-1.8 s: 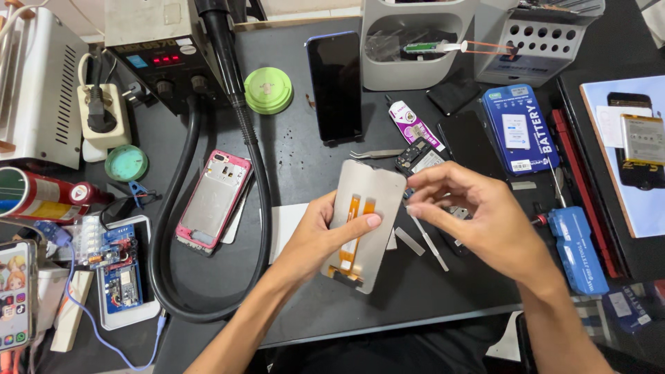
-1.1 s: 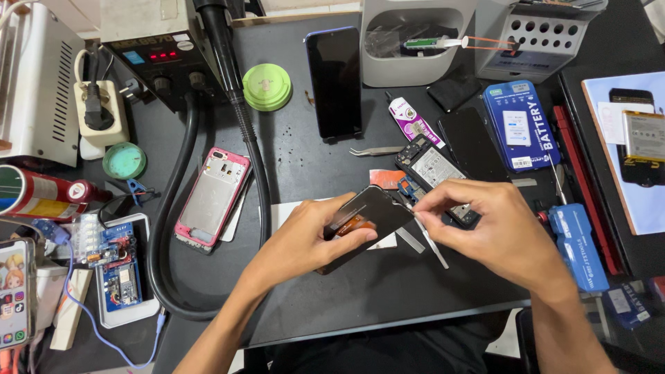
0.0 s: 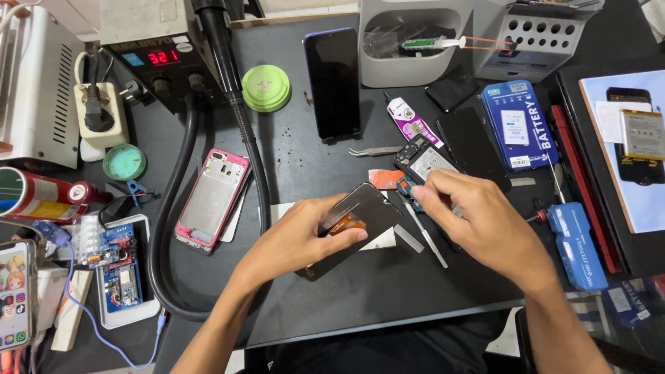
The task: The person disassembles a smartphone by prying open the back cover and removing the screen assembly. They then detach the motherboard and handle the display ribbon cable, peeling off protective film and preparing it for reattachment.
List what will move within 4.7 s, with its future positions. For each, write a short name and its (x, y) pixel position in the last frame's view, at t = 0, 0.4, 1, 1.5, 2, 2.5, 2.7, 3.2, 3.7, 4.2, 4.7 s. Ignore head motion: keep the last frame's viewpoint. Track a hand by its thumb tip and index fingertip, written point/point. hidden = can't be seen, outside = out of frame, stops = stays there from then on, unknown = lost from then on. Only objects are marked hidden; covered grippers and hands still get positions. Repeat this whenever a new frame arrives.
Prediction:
phone display panel with orange ribbon cable: (347, 230) (348, 233) (350, 230) (347, 227) (352, 243) (353, 246) (353, 248) (350, 243) (356, 246) stops
left hand: (364, 235)/(363, 221) (363, 243)/(365, 211) (366, 237)/(361, 212) (367, 230)/(357, 225) (372, 254)/(366, 243) (371, 258)/(369, 229) (369, 261)/(364, 227) (375, 250)/(373, 221) (381, 255)/(377, 244) (377, 263)/(376, 243) (377, 256)/(370, 233)
right hand: (419, 196)/(433, 202) (407, 227)/(408, 215) (396, 226)/(410, 215) (415, 207)/(430, 198) (411, 207)/(407, 189) (403, 229)/(404, 220) (402, 239)/(412, 227) (394, 214)/(405, 211) (427, 207)/(438, 208) (414, 233)/(413, 219) (404, 233)/(416, 219)

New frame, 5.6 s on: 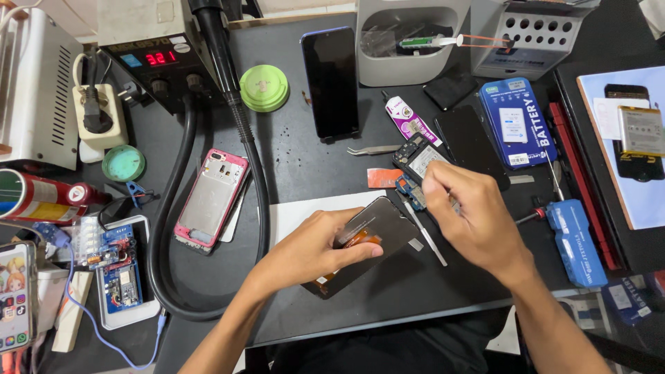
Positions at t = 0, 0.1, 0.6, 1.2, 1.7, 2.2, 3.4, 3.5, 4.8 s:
phone display panel with orange ribbon cable: (356, 246) (360, 248) (363, 190) (328, 193) (343, 214) (341, 214) (350, 232) (350, 232) (341, 210)
left hand: (379, 253)/(370, 243) (385, 255)/(375, 241) (297, 158)/(324, 162) (319, 173)/(323, 153) (338, 186)/(345, 169) (336, 186)/(345, 169) (369, 219)/(364, 217) (369, 219)/(364, 217) (340, 196)/(291, 129)
right hand: (427, 185)/(436, 193) (420, 179)/(424, 188) (413, 175)/(412, 142) (423, 180)/(425, 162) (402, 205)/(400, 187) (397, 215)/(385, 189) (379, 213)/(398, 184) (379, 214)/(396, 184) (393, 229)/(388, 226)

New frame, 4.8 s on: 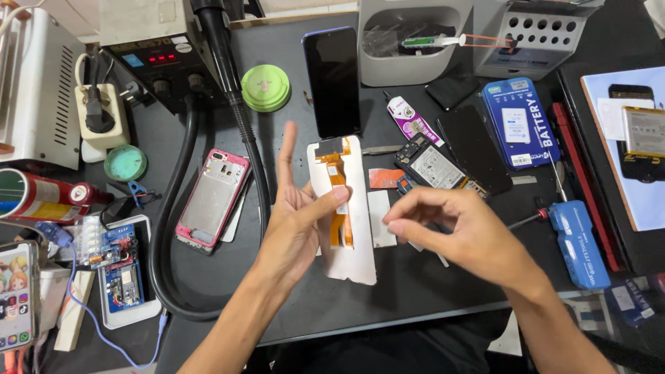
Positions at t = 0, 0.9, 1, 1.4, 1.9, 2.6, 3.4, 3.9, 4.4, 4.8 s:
phone display panel with orange ribbon cable: (343, 211) (357, 218) (358, 219) (364, 220) (357, 221) (366, 220) (362, 221) (367, 222) (350, 215) (350, 216)
left hand: (342, 197)/(294, 130) (368, 209)/(359, 172) (369, 212)/(361, 177) (376, 213)/(365, 187) (365, 208)/(359, 170) (379, 216)/(366, 187) (374, 212)/(365, 178) (380, 217)/(370, 189) (351, 197)/(346, 162) (355, 202)/(345, 161)
right hand: (395, 230)/(390, 227) (392, 225)/(390, 224) (393, 224)/(395, 225) (387, 229)/(408, 222) (406, 206)/(398, 208) (391, 224)/(407, 217) (396, 216)/(397, 215) (391, 222)/(411, 214) (417, 194)/(428, 214) (394, 217)/(387, 212)

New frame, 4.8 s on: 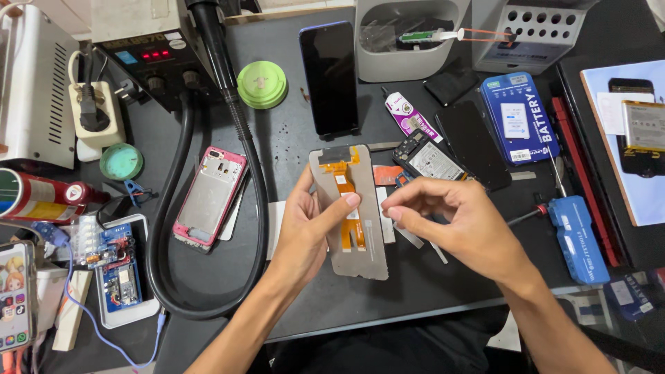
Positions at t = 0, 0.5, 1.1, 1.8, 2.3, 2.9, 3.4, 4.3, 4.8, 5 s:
phone display panel with orange ribbon cable: (349, 213) (359, 214) (346, 210) (347, 212) (345, 209) (341, 208) (341, 203) (344, 178) (340, 173) (339, 172)
left hand: (355, 199)/(344, 157) (370, 207)/(357, 173) (346, 192)/(341, 155) (349, 198)/(341, 158) (356, 199)/(341, 166) (354, 198)/(335, 174) (338, 189)/(326, 152) (353, 202)/(345, 156) (359, 210)/(336, 149) (363, 211)/(338, 150)
right hand: (394, 214)/(387, 208) (388, 224)/(402, 217) (402, 213)/(393, 203) (388, 241)/(382, 238) (385, 236)/(387, 233) (379, 226)/(395, 222) (411, 200)/(424, 227) (399, 247)/(393, 236) (398, 247)/(398, 244) (398, 243)/(404, 240)

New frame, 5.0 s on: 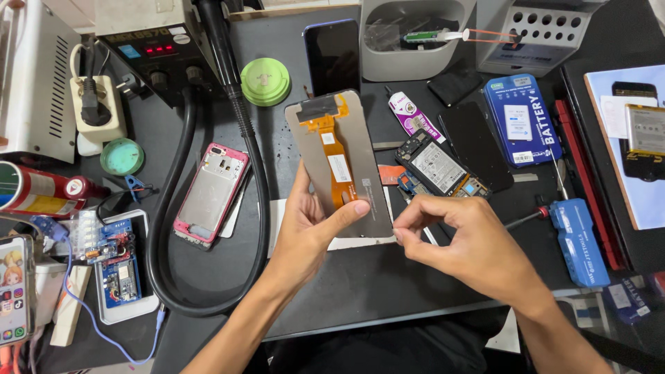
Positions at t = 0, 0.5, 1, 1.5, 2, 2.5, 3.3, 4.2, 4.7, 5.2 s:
phone display panel with orange ribbon cable: (341, 168) (348, 170) (380, 202) (345, 233) (346, 240) (347, 237) (352, 256) (347, 260) (351, 269) (349, 271)
left hand: (365, 208)/(339, 147) (371, 204)/(349, 165) (385, 238)/(386, 175) (362, 221)/(362, 211) (369, 245)/(371, 204) (367, 242)/(359, 221) (376, 263)/(372, 235) (379, 258)/(377, 234) (382, 272)/(373, 254) (377, 276)/(372, 259)
right hand: (399, 240)/(404, 238) (389, 228)/(406, 222) (422, 173)/(418, 160) (414, 220)/(406, 212) (413, 241)/(409, 236) (398, 240)/(412, 230) (400, 236)/(401, 233) (396, 231)/(409, 223) (406, 226)/(416, 230) (429, 212)/(437, 219)

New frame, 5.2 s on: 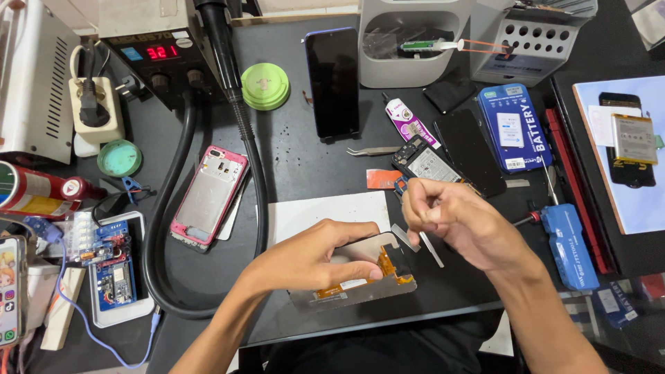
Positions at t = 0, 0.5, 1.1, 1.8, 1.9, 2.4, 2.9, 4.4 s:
phone display panel with orange ribbon cable: (351, 272) (347, 266) (344, 259) (351, 261) (353, 266) (351, 268) (339, 261) (342, 268)
left hand: (379, 277)/(373, 260) (377, 272)/(378, 253) (372, 268)/(368, 247) (378, 262)/(383, 230) (386, 267)/(381, 242) (381, 273)/(372, 248) (363, 262)/(359, 245) (372, 272)/(362, 255)
right hand: (431, 214)/(438, 221) (406, 234)/(394, 217) (397, 244)/(405, 234) (428, 204)/(439, 221) (420, 214)/(427, 227) (406, 245)/(403, 238) (383, 246)/(395, 233) (397, 245)/(397, 240)

